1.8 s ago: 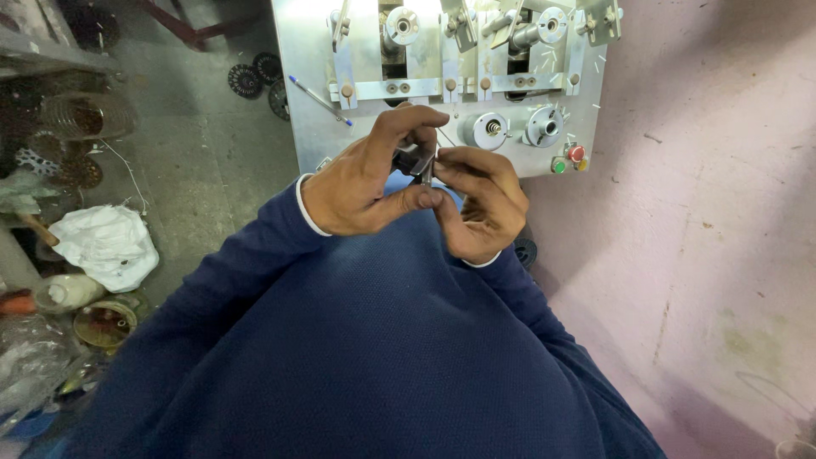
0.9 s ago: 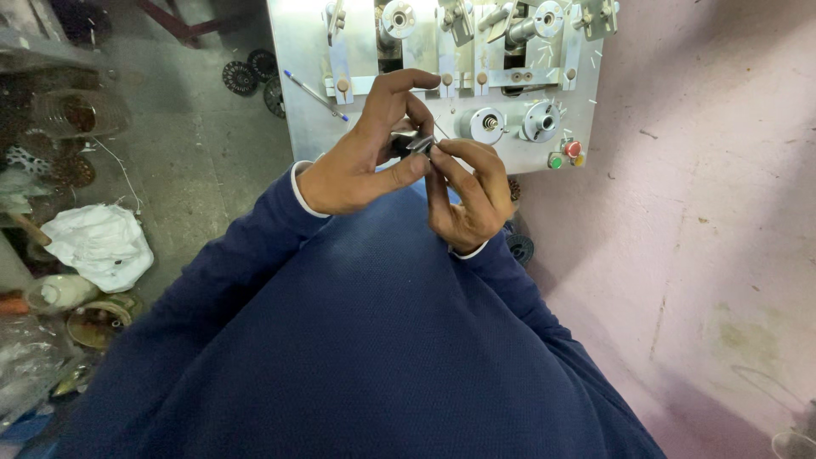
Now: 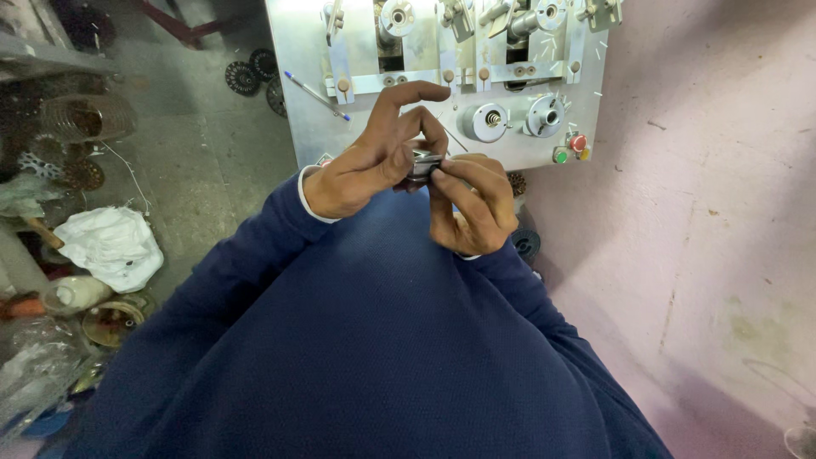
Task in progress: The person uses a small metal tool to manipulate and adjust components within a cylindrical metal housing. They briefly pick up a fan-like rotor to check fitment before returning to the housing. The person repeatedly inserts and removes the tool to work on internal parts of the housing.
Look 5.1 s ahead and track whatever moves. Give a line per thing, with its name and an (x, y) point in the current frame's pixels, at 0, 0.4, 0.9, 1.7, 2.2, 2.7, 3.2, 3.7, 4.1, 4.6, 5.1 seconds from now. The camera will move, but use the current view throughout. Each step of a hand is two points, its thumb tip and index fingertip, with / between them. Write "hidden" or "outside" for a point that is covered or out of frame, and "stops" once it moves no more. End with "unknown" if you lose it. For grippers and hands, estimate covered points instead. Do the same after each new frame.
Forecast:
cylindrical metal housing: (425, 166) (428, 169) (429, 170) (420, 164) (417, 173) (421, 190) (420, 185) (415, 169) (411, 168) (409, 175) (406, 173)
large hex key: hidden hidden hidden hidden hidden hidden hidden (533, 172) (529, 180) (522, 190) (515, 201)
thin hex key: (455, 139) (455, 139) (455, 139) (455, 139) (455, 139) (455, 139) (455, 139) (455, 139) (439, 137) hidden hidden
left hand: (401, 152)/(438, 95) (407, 152)/(446, 99) (401, 149)/(453, 104) (396, 130)/(451, 101) (387, 130)/(452, 104) (387, 156)/(453, 119) (386, 148)/(450, 114) (385, 143)/(440, 105) (379, 142)/(436, 104) (375, 145)/(439, 108) (369, 142)/(434, 104)
right hand: (430, 169)/(441, 172) (430, 176)/(443, 176) (428, 175)/(446, 174) (431, 177)/(443, 167) (440, 123)/(447, 111) (439, 131)/(441, 122) (448, 122)/(448, 115) (499, 159)/(507, 149) (430, 148)/(441, 142) (438, 128)/(444, 122) (534, 198)/(533, 196)

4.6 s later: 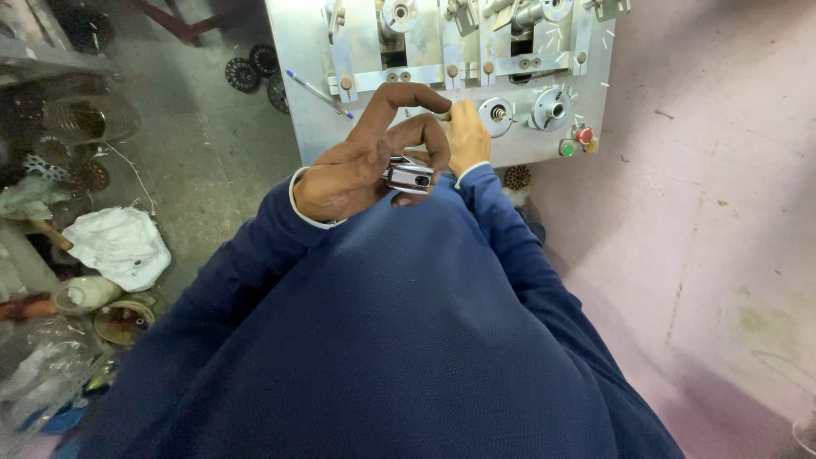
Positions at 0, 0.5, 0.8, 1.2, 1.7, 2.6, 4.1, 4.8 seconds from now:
cylindrical metal housing: (409, 176) (406, 173) (408, 176) (411, 179) (413, 182) (418, 184) stops
large hex key: (527, 188) (520, 201) (495, 200) (483, 214) (480, 219) (483, 217) (475, 219) (466, 236)
left hand: (372, 148)/(440, 104) (367, 144)/(435, 100) (367, 148)/(435, 103) (371, 157)/(436, 109) (373, 163)/(440, 113) (382, 162)/(445, 113) stops
right hand: (444, 119)/(450, 113) (540, 197)/(539, 195) (509, 199)/(513, 193) (482, 192)/(484, 210) (474, 197)/(471, 209) (463, 220)/(482, 201) (455, 218)/(470, 203) (453, 214)/(456, 214)

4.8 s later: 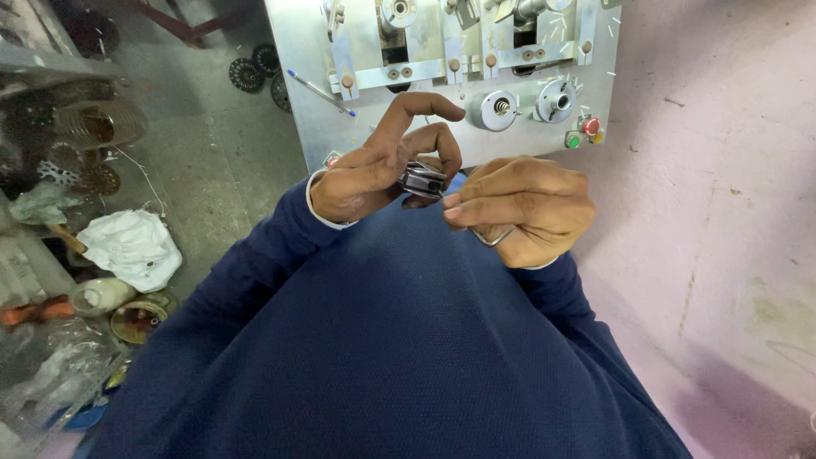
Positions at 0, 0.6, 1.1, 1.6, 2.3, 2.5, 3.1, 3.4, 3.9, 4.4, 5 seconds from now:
cylindrical metal housing: (423, 181) (413, 176) (410, 162) (402, 150) (383, 117) (387, 117) (397, 115) (402, 129) (413, 144) (409, 136) (400, 134)
large hex key: (472, 229) (482, 169) hidden hidden (401, 131) (402, 127) (406, 147) (424, 156) (456, 171) hidden hidden
left hand: (390, 155)/(454, 108) (383, 143)/(443, 105) (378, 108)/(434, 96) (378, 96)/(407, 81) (353, 88)/(383, 101) (395, 95)/(384, 99) (381, 63)/(393, 65) (400, 83)/(408, 68) (415, 91)/(437, 78) (387, 64)/(428, 88) (391, 70)/(417, 77)
right hand: (458, 208)/(461, 208) (497, 174)/(494, 162) (449, 176)/(439, 158) (438, 162)/(434, 142) (406, 141)/(409, 144) (404, 137)/(404, 146) (413, 151)/(417, 139) (430, 145)/(447, 129) (436, 148)/(444, 130) (439, 140)/(473, 112) (443, 149)/(439, 125)

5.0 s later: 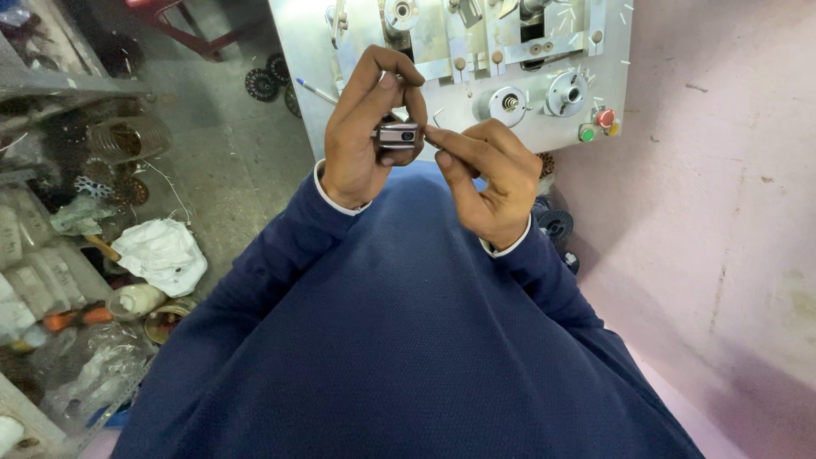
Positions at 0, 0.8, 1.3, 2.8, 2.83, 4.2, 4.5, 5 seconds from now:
cylindrical metal housing: (398, 135) (401, 141) (402, 138) (406, 149) (406, 150) (409, 151) (400, 145) (401, 143)
large hex key: hidden hidden hidden (428, 170) (428, 170) hidden (437, 146) hidden
left hand: (385, 72)/(411, 77) (403, 98)/(423, 68) (407, 100)/(425, 57) (392, 70)/(411, 132) (387, 71)/(411, 134) (382, 74)/(409, 121) (366, 59)/(393, 120) (376, 59)/(397, 118)
right hand: (442, 148)/(435, 124) (432, 146)/(427, 129) (433, 144)/(427, 125) (415, 164)/(409, 135) (414, 164)/(409, 135) (414, 164)/(415, 125) (442, 149)/(435, 126) (428, 147)/(431, 134)

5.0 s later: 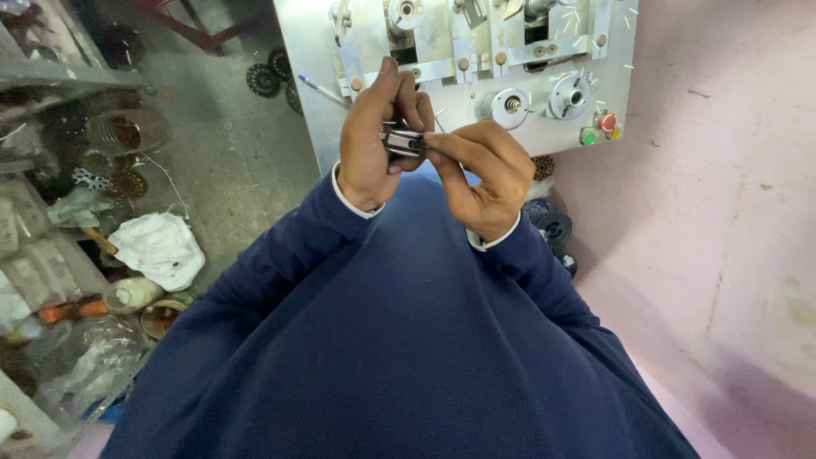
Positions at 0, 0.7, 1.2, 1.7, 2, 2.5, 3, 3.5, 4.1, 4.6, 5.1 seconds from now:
cylindrical metal housing: (404, 143) (401, 142) (397, 137) (403, 113) (377, 109) (385, 119) (395, 124) (388, 92) (402, 100) stops
large hex key: hidden hidden hidden (411, 121) (412, 134) (433, 130) (440, 127) (425, 130) (437, 125) hidden hidden
left hand: (381, 57)/(401, 117) (391, 62)/(398, 124) (393, 61)/(402, 118) (414, 42)/(404, 97) (354, 27)/(372, 93) (360, 39)/(394, 97) (375, 43)/(404, 96) (365, 43)/(397, 71) (393, 65)/(412, 73) (377, 52)/(408, 82) (372, 53)/(401, 83)
right hand: (430, 147)/(435, 134) (419, 159)/(418, 145) (412, 153)/(409, 142) (406, 140)/(425, 118) (405, 148)/(409, 140) (408, 153)/(422, 134) (418, 145)/(423, 127) (429, 143)/(418, 135) (441, 131)/(439, 109) (427, 123)/(428, 99) (418, 127)/(419, 108)

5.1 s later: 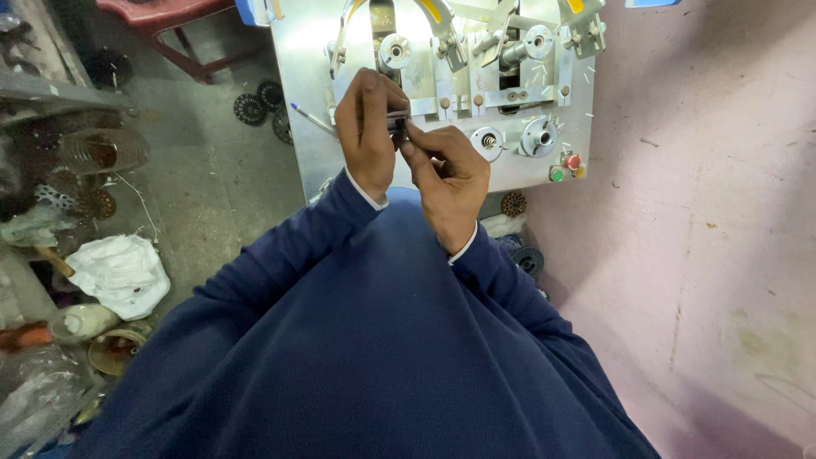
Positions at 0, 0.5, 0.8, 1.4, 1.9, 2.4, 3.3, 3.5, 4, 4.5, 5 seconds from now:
cylindrical metal housing: (396, 126) (402, 137) (394, 153) (401, 153) (406, 147) (383, 103) (327, 129) (328, 141) (334, 143) (328, 161) (336, 164)
large hex key: hidden hidden hidden hidden (423, 159) (472, 133) (424, 144) (422, 146) (418, 152) stops
small silver metal pin: hidden hidden hidden hidden hidden (378, 158) (378, 158) (378, 158) (369, 159) (382, 150) (348, 165)
left hand: (370, 79)/(393, 107) (407, 85)/(406, 131) (392, 96)/(400, 145) (400, 98)/(410, 145) (402, 104)/(407, 130) (375, 81)/(395, 84) (341, 115)/(333, 116) (316, 101)/(330, 123) (315, 111)/(342, 128) (325, 133)/(336, 148) (365, 173)/(354, 166)
right hand: (407, 146)/(409, 130) (414, 156)/(411, 144) (415, 170)/(411, 159) (420, 171)/(422, 158) (423, 166)/(435, 140) (467, 145)/(477, 145) (428, 144)/(431, 136) (415, 154)/(418, 141) (380, 165)/(382, 160) (396, 156)/(394, 144) (366, 172)/(365, 159)

